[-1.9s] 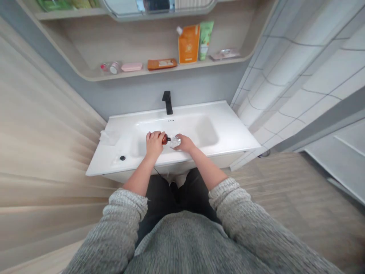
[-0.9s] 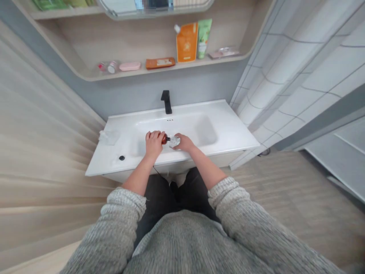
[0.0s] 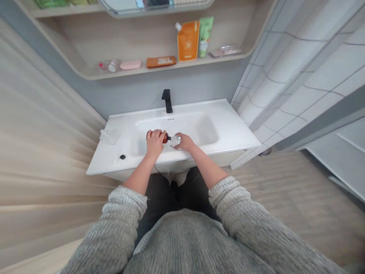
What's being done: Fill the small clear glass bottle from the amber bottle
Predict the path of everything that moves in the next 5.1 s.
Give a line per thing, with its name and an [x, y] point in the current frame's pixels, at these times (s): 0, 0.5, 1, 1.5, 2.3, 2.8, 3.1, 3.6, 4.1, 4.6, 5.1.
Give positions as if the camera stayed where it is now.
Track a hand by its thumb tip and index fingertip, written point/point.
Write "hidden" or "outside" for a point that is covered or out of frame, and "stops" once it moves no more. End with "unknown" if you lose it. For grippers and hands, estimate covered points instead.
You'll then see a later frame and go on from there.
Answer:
amber bottle: [160, 137] [160, 137] [160, 137] [160, 137] [144, 137] [88, 148] [91, 149] [95, 150] stops
white pump top with tube: hidden hidden hidden hidden hidden [115, 155] [115, 155] [115, 155] [116, 157] [113, 156] [146, 140]
left hand: [161, 141]/[167, 132] [161, 140]/[167, 132] [162, 140]/[167, 132] [162, 140]/[165, 132] [155, 140]/[142, 131] [102, 146]/[87, 142] unknown

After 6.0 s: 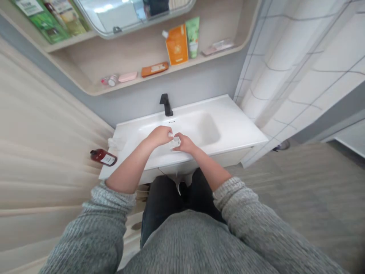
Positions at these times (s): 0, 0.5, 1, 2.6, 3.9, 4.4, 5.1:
small clear glass bottle: [175, 142] [175, 143] [175, 143] [176, 143] [177, 142] [176, 138] [236, 126]
white pump top with tube: [171, 135] [172, 138] [173, 138] [176, 140] [176, 140] [179, 137] [243, 123]
left hand: [172, 138]/[172, 136] [174, 140]/[172, 137] [173, 141]/[174, 138] [174, 146]/[176, 139] [173, 143]/[174, 138] [167, 149]/[165, 148] [168, 150]/[167, 152]
right hand: [172, 150]/[174, 138] [172, 151]/[173, 138] [172, 151]/[173, 138] [173, 151]/[173, 138] [173, 150]/[174, 138] [175, 143]/[180, 134] [231, 126]/[245, 122]

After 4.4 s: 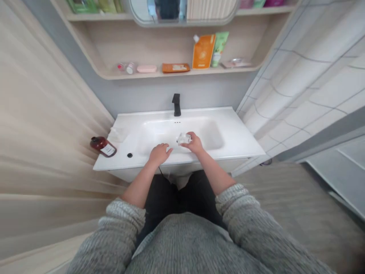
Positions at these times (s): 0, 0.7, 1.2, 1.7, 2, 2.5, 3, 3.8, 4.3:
small clear glass bottle: [183, 139] [240, 137] stops
white pump top with tube: [187, 138] [247, 135] stops
white tissue: [117, 134] [117, 134] [117, 134] [117, 134] [117, 134] hidden hidden [186, 143] [188, 144]
left hand: [172, 149]/[169, 147] [173, 149]/[170, 151] [172, 150]/[170, 152] [171, 150]/[169, 151] [153, 136]/[152, 132] unknown
right hand: [181, 144]/[187, 135] [235, 136]/[248, 134] [238, 130]/[255, 126] [186, 149]/[186, 148] [187, 147]/[187, 146] [187, 146]/[187, 146] [188, 145]/[187, 145] [186, 151]/[185, 139] [187, 151]/[186, 140]

